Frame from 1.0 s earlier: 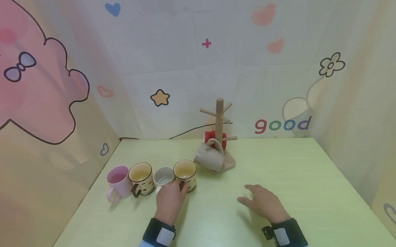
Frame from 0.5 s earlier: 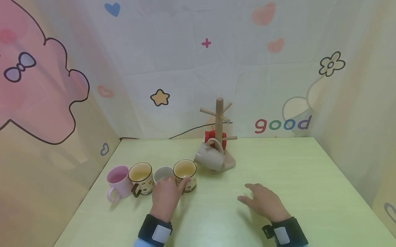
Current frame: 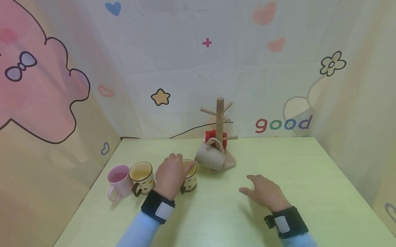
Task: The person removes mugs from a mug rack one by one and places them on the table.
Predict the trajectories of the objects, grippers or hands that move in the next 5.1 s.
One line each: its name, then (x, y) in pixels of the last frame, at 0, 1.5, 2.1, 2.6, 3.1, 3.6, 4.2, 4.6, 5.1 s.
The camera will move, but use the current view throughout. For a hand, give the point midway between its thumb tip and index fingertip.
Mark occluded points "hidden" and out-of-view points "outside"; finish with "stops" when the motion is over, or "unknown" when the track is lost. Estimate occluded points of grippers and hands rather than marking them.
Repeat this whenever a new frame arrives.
large gray-beige mug: (210, 157) (215, 159) (219, 160) (226, 160) (229, 160) (226, 160) (218, 160) stops
left hand: (192, 162) (211, 145) (215, 145) (223, 147) (226, 149) (219, 144) (209, 134) (212, 132) (212, 135)
right hand: (243, 180) (232, 139) (234, 137) (236, 134) (237, 132) (238, 133) (224, 145) (224, 150) (229, 153)

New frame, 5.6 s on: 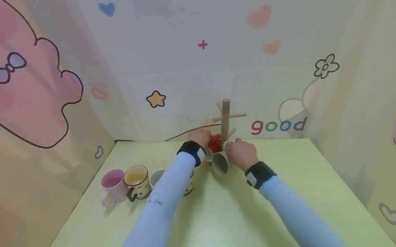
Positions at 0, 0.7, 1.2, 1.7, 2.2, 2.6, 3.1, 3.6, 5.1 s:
large gray-beige mug: (222, 162) (232, 161) (233, 160) (235, 160) (234, 160) (236, 159) stops
red mug with white interior: (214, 145) (213, 152) (214, 153) (215, 153) (215, 153) (216, 154) (216, 154) (216, 153) (214, 151)
left hand: (209, 138) (209, 139) (210, 140) (210, 141) (211, 140) (211, 141) (211, 144) (212, 145) (217, 163)
right hand: (230, 151) (235, 146) (236, 144) (236, 143) (236, 144) (237, 141) (236, 140) (247, 139) (241, 155)

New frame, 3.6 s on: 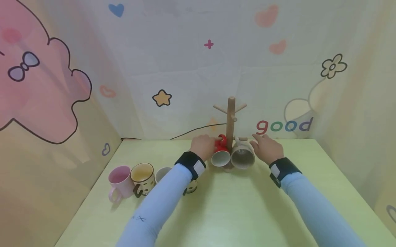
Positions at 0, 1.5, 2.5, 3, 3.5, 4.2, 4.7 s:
large gray-beige mug: (243, 156) (242, 156) (239, 157) (241, 156) (250, 152) (251, 163) (247, 177)
left hand: (217, 144) (222, 162) (221, 164) stops
right hand: (252, 139) (246, 154) (241, 156) (242, 157) (250, 153) (253, 156) (250, 168)

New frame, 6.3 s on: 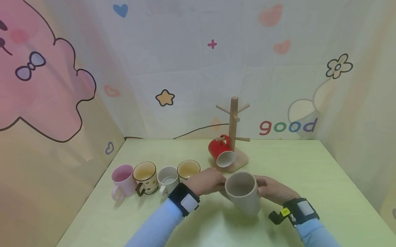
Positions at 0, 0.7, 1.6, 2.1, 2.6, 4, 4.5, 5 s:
large gray-beige mug: (243, 193) (237, 184) (206, 154) (164, 143) (132, 143) (106, 172) stops
left hand: (228, 185) (224, 185) (195, 162) (155, 152) (125, 152) (104, 181) (105, 183) (100, 179)
right hand: (246, 180) (247, 172) (250, 186) (250, 187) (250, 188) stops

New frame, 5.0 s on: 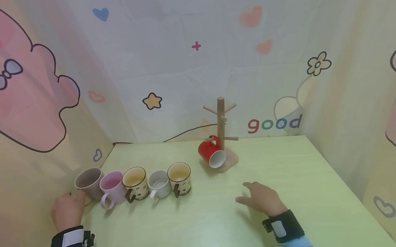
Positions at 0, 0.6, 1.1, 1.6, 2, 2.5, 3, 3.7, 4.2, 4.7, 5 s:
red mug with white interior: (212, 154) (212, 154) (212, 154) (212, 154) (212, 154) (212, 154) (212, 154) (213, 154) (214, 154) (217, 156) (220, 158)
left hand: (87, 188) (114, 167) (151, 156) (181, 153) (194, 149) (201, 146) (206, 143) (210, 141) (210, 142) (210, 146) (214, 147)
right hand: (240, 189) (240, 188) (239, 186) (239, 183) (239, 178) (239, 167) (238, 152) (235, 142) (235, 140) (235, 137) (235, 136)

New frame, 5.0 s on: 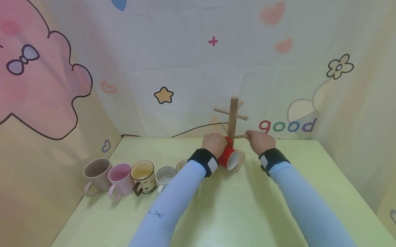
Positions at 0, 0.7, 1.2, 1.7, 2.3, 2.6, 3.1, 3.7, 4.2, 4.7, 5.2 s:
red mug with white interior: (230, 158) (235, 160) (233, 160) (230, 159) (226, 158) (226, 158) (229, 159) (233, 159) (236, 157) (238, 156) (239, 154)
left hand: (223, 146) (229, 150) (231, 148) (218, 141) (215, 140) (217, 139) (221, 135) (218, 137) (217, 139) (219, 141) (219, 142)
right hand: (245, 136) (246, 134) (247, 134) (248, 136) (231, 151) (233, 153) (237, 155) (240, 154) (243, 151) (245, 146) (245, 144)

